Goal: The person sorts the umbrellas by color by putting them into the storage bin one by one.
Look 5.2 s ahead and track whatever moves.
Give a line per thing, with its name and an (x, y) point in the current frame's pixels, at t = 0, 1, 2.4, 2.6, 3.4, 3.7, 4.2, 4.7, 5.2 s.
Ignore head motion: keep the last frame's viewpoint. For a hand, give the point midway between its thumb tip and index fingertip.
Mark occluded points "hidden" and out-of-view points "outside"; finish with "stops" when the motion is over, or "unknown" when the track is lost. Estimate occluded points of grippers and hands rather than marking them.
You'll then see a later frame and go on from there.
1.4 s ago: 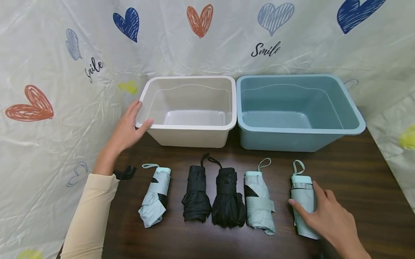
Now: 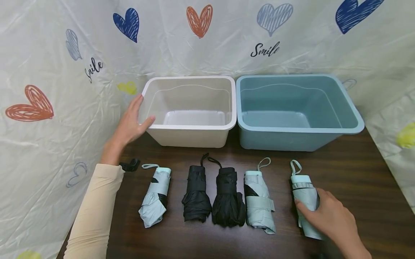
light blue folded umbrella: (308, 206) (323, 185) (322, 95) (317, 95) hidden hidden hidden hidden hidden
right hand: (313, 195) (326, 171) (330, 97) (325, 97) (316, 98) (312, 115) (300, 136) (285, 154) (274, 168)

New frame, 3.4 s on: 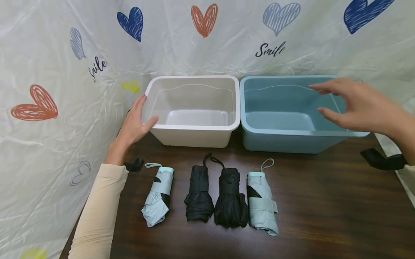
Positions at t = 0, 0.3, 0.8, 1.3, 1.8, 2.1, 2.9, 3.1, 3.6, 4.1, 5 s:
light blue folded umbrella with black patches: (261, 203) (261, 203) (261, 203) (261, 203) (261, 203) (261, 203) (261, 202) (259, 201) (261, 201) (270, 198) (287, 177)
right hand: (322, 100) (318, 117) (306, 139) (290, 156) (278, 170) (270, 176) (263, 186) (261, 187) (265, 188) (273, 185) (290, 165)

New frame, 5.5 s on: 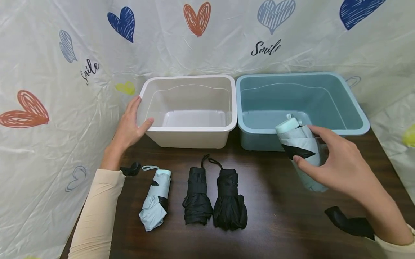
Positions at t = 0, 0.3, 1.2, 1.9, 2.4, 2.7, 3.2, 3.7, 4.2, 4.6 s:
light blue folded umbrella with black patches: (302, 153) (311, 128) (302, 93) (268, 115) stops
right hand: (307, 143) (316, 122) (308, 96) (299, 95) (293, 107) (290, 126) (262, 158) (237, 175) (232, 181) (229, 185)

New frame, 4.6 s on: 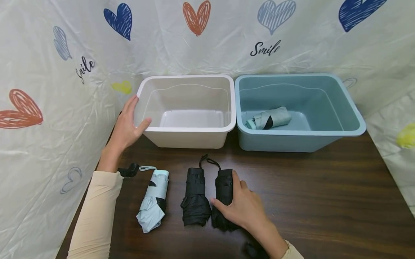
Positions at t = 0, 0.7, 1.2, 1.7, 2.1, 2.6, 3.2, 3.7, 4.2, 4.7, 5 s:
black folded umbrella: (225, 200) (236, 203) (254, 199) (272, 189) (284, 178) (285, 152) (259, 114) (240, 97) (212, 94) (204, 105) (190, 119)
right hand: (228, 185) (240, 193) (259, 187) (276, 177) (289, 166) (290, 143) (262, 106) (243, 91) (215, 93) (204, 99) (223, 92)

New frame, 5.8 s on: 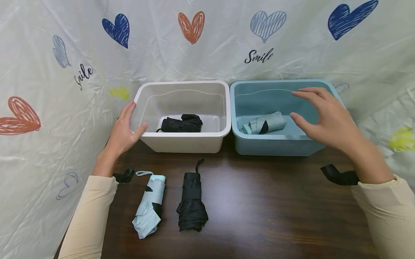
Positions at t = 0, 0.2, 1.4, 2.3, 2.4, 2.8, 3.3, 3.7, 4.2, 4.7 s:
left hand: (146, 113) (146, 113) (145, 114) (131, 140) (134, 149) (147, 174) (158, 191) (158, 196) stops
right hand: (298, 105) (312, 106) (339, 116) (342, 115) stops

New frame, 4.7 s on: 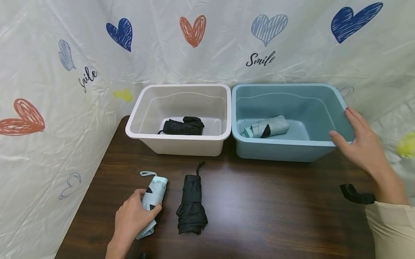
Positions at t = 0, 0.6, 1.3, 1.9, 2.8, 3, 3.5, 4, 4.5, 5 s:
light blue folded umbrella with black patches: (150, 206) (152, 202) (165, 192) (184, 172) (210, 140) (216, 132) (234, 107) (250, 94) (268, 84) (258, 121)
left hand: (157, 199) (160, 193) (174, 183) (194, 165) (219, 132) (225, 124) (242, 101) (259, 90) (275, 83) (252, 79)

